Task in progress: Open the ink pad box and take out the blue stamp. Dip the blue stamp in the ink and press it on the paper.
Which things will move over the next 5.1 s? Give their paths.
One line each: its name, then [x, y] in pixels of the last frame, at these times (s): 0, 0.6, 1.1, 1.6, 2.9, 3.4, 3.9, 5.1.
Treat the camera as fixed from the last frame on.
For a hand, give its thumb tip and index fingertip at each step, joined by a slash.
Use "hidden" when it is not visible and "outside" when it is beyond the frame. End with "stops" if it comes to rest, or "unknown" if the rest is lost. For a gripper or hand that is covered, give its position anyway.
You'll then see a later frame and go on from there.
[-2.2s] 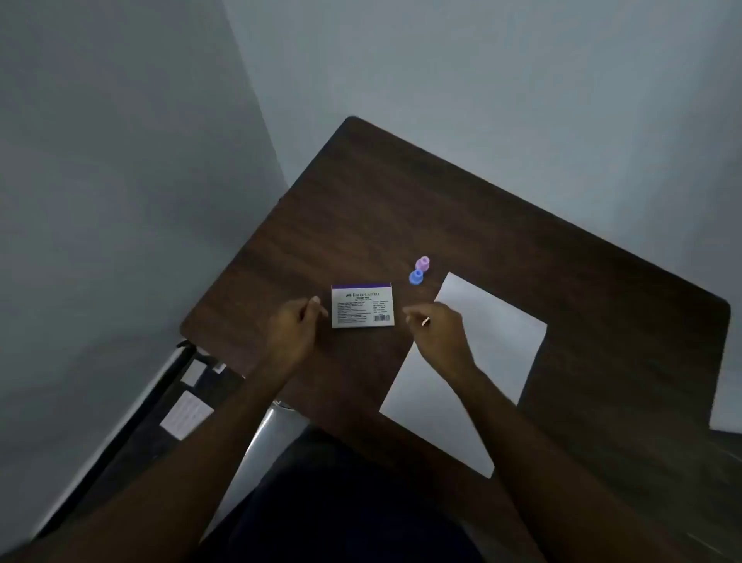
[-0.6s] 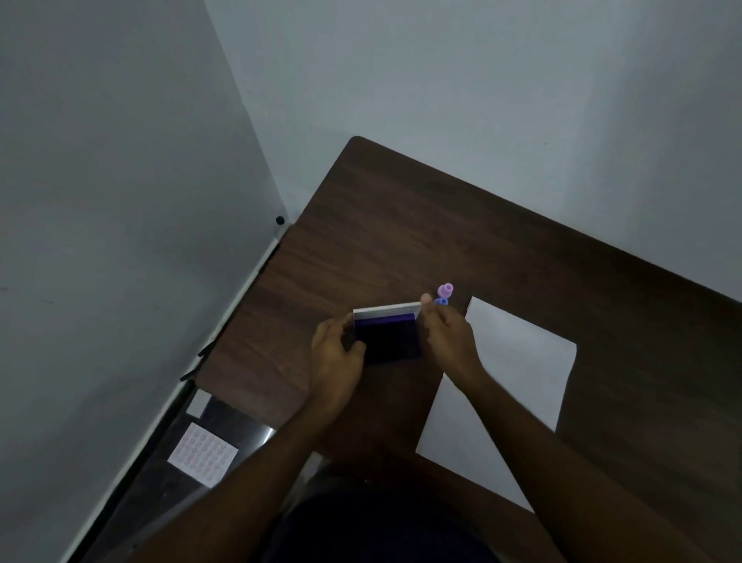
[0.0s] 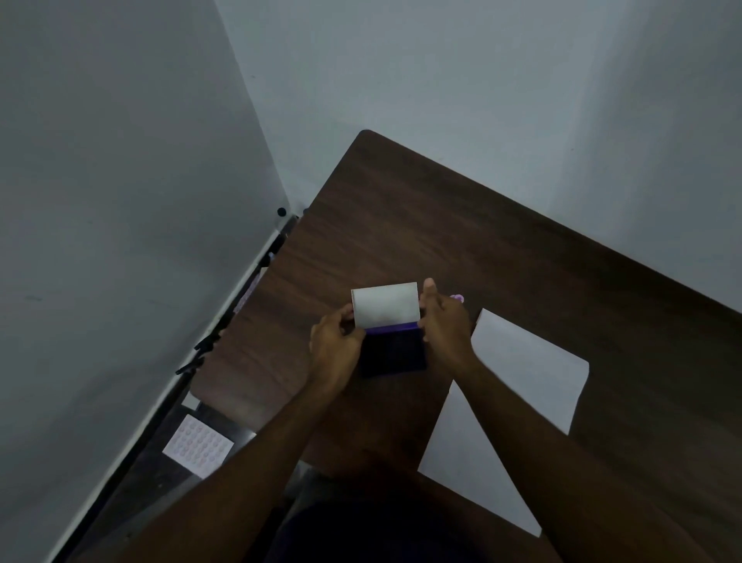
blue stamp: hidden hidden [450, 315] [458, 321] [462, 322] [435, 321] [421, 325] [476, 290]
blue stamp cap: hidden hidden hidden hidden [432, 312] [339, 335] [324, 341] [331, 341]
left hand: [361, 329]/[356, 306] [366, 331]/[362, 301] [401, 332]/[403, 311] [424, 329]/[425, 315] [431, 325]/[430, 314] [342, 347]/[334, 326] [330, 349]/[322, 331] [490, 314]/[481, 264]
right hand: [430, 278]/[416, 310] [442, 303]/[439, 305] [445, 315]/[453, 305] [465, 318]/[468, 321] [466, 324]/[460, 316] [440, 328]/[431, 319] [430, 329]/[418, 324] [479, 298]/[455, 278]

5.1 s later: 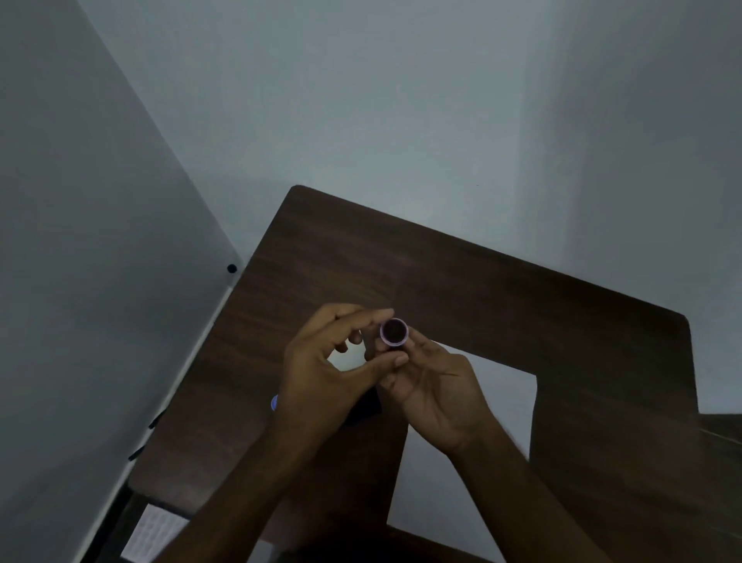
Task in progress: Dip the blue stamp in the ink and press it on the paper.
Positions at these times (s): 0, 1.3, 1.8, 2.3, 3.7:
ink pad box with white lid: [354, 367] [337, 372] [341, 376] [341, 374] [342, 368]
blue stamp: [394, 333] [349, 390] [345, 398] [345, 398] [371, 378]
left hand: [401, 358]/[388, 311] [345, 408]/[331, 377] [343, 424]/[326, 379] [342, 421]/[325, 380] [378, 402]/[359, 362]
right hand: [400, 340]/[378, 322] [348, 400]/[348, 382] [343, 449]/[348, 411] [336, 428]/[344, 392] [383, 382]/[359, 369]

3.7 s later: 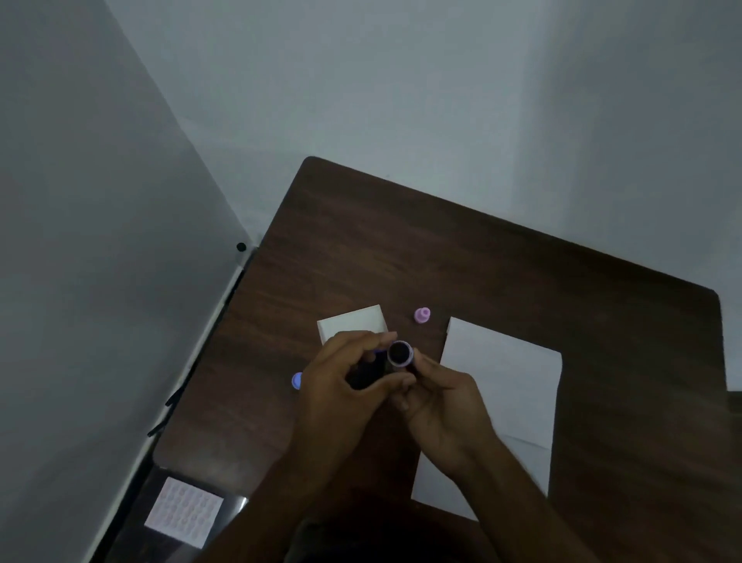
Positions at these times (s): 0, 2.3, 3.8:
blue stamp: [400, 354] [467, 330] [458, 325]
left hand: [410, 379]/[386, 339] [434, 364]/[418, 346] [429, 373]/[431, 352]
right hand: [413, 358]/[386, 346] [455, 333]/[470, 333] [446, 330]/[459, 326]

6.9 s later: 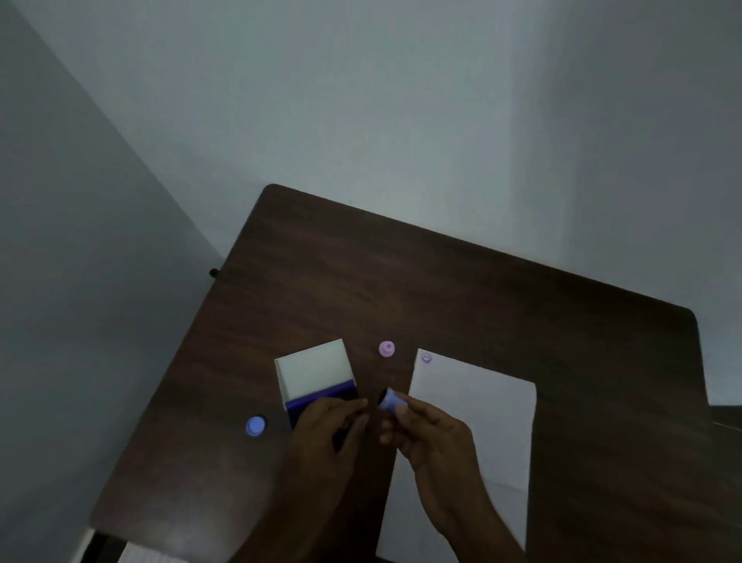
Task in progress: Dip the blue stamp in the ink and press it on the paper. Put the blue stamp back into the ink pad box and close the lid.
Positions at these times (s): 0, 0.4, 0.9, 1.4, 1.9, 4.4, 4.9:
blue stamp: [392, 400] [317, 400] [281, 428] [287, 418] [277, 419] [310, 373] [401, 320]
blue stamp cap: [255, 426] [256, 426] [257, 425] [249, 416] [255, 432] [312, 372] hidden
left hand: [368, 423]/[372, 407] [269, 429]/[276, 415] [257, 437]/[240, 408] [251, 431]/[241, 407] [263, 451]/[247, 420] [317, 387]/[311, 362] [369, 353]/[366, 327]
right hand: [394, 413]/[385, 402] [325, 405]/[312, 404] [286, 434]/[275, 423] [288, 428]/[276, 420] [277, 430]/[265, 418] [310, 379]/[307, 370] [398, 320]/[405, 315]

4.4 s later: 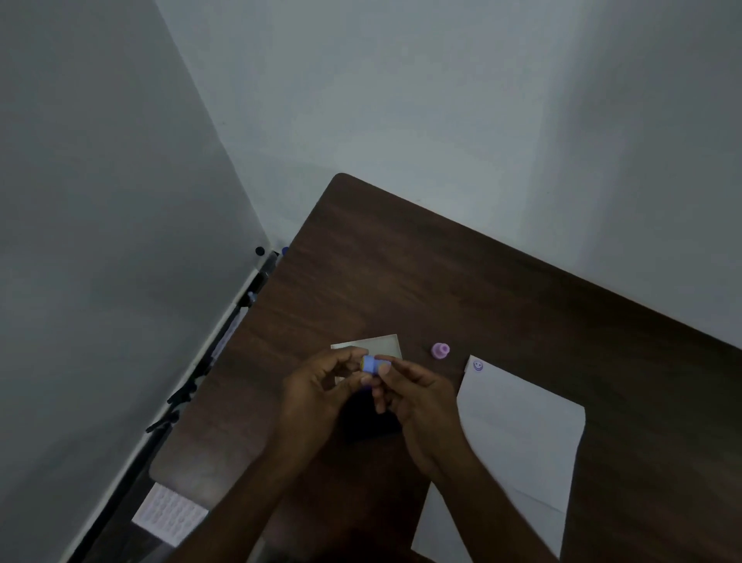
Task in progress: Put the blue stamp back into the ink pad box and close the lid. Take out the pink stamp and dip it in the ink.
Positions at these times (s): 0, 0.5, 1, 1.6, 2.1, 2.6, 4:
blue stamp: [379, 366] [463, 325] [454, 329] stops
pink stamp: [441, 349] [441, 349] [441, 349] [440, 349] [435, 351] [438, 347] [427, 358]
left hand: [375, 379]/[370, 354] [428, 354]/[427, 327] [425, 354]/[423, 331] [421, 350]/[421, 328] [415, 352]/[418, 328] [418, 346]/[419, 328] [389, 374]/[387, 345]
right hand: [381, 372]/[374, 363] [460, 325]/[467, 322] [451, 332]/[453, 326] [441, 343]/[440, 357] [432, 355]/[431, 356] [430, 353]/[429, 357] [428, 371]/[423, 348]

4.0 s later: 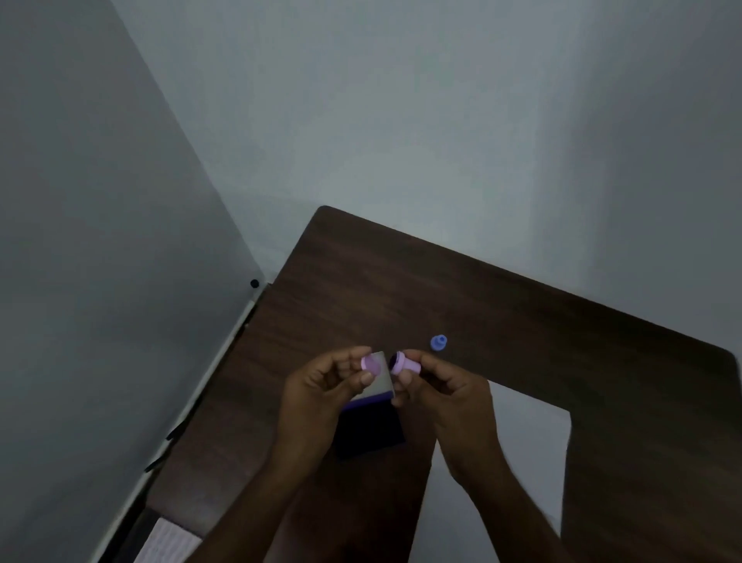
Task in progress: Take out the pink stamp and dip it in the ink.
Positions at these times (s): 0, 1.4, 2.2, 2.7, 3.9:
pink stamp: [405, 364] [382, 378] [392, 392] [396, 390] [380, 378]
pink stamp cap: [370, 364] [289, 422] hidden hidden hidden
left hand: [370, 381]/[368, 354] [343, 408]/[338, 368] [401, 412]/[387, 361] [407, 412]/[386, 364] [402, 400]/[377, 352]
right hand: [405, 375]/[400, 354] [383, 395]/[367, 372] [395, 403]/[378, 370] [395, 401]/[381, 369] [392, 389]/[372, 363]

